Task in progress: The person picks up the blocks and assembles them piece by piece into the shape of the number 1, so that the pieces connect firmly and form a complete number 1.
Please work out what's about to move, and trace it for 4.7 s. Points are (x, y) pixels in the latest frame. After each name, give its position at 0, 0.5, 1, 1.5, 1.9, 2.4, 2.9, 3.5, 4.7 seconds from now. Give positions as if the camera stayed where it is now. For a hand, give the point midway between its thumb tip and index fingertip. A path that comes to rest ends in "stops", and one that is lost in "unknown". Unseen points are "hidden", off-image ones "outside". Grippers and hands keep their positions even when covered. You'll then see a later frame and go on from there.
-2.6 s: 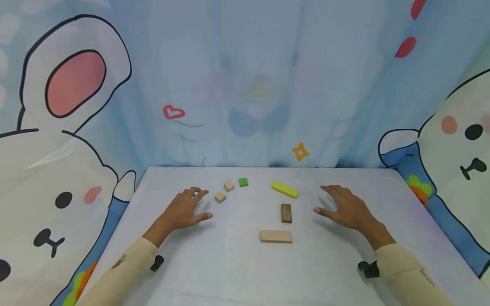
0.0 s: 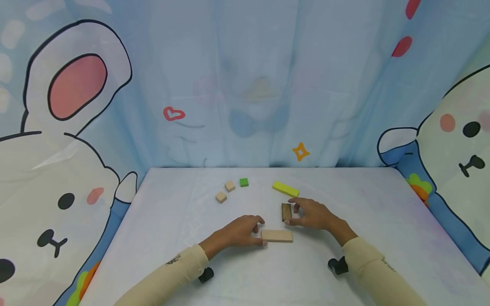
long light wooden block: (277, 235) (277, 235) (277, 235) (277, 235) (276, 236) (270, 237) (262, 235) stops
left hand: (278, 231) (278, 234) (279, 234) (279, 234) (278, 235) (272, 236) (264, 234) stops

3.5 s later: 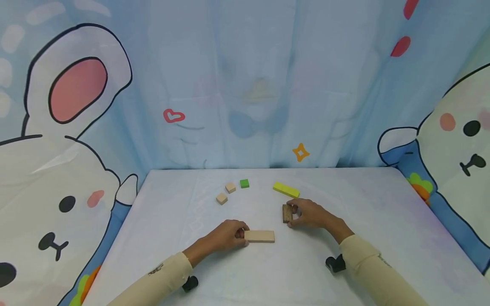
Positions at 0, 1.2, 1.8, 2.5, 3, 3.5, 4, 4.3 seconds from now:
dark brown wooden block: (287, 213) (287, 213) (287, 212) (286, 213) (285, 213) (283, 214) (280, 213) (276, 212)
right hand: (299, 212) (299, 212) (299, 212) (298, 212) (296, 212) (294, 213) (292, 212) (288, 211)

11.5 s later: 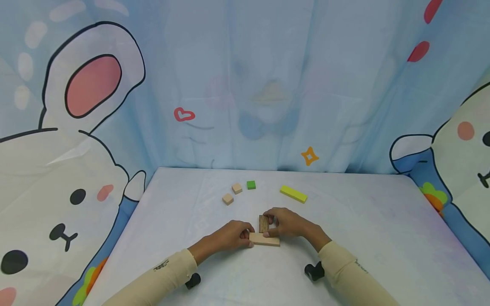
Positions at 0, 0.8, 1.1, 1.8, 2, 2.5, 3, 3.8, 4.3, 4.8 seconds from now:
right hand: (276, 223) (277, 221) (282, 218) (303, 201) (309, 197) (316, 191) (314, 192) (306, 192) stops

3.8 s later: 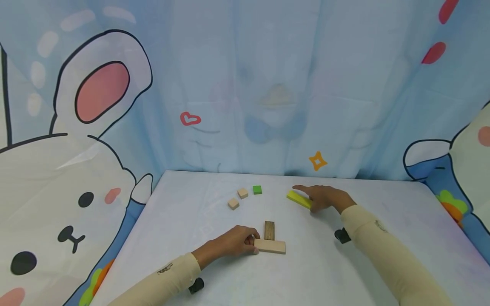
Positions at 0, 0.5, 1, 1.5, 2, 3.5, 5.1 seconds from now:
long yellow block: (300, 200) (300, 200) (299, 200) (300, 200) (302, 200) (299, 205) (287, 211)
right hand: (314, 197) (313, 200) (313, 200) (313, 200) (315, 200) (311, 205) (301, 210)

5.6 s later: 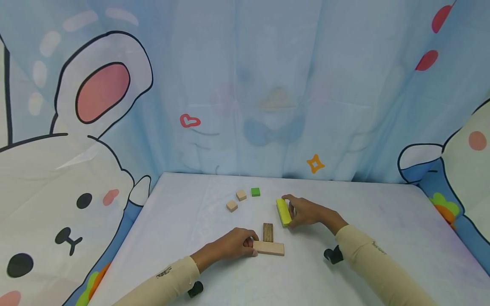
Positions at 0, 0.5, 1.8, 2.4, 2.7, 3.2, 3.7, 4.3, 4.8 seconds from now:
long yellow block: (284, 212) (280, 210) (273, 208) (270, 209) stops
right hand: (297, 210) (294, 209) (285, 208) (283, 208) stops

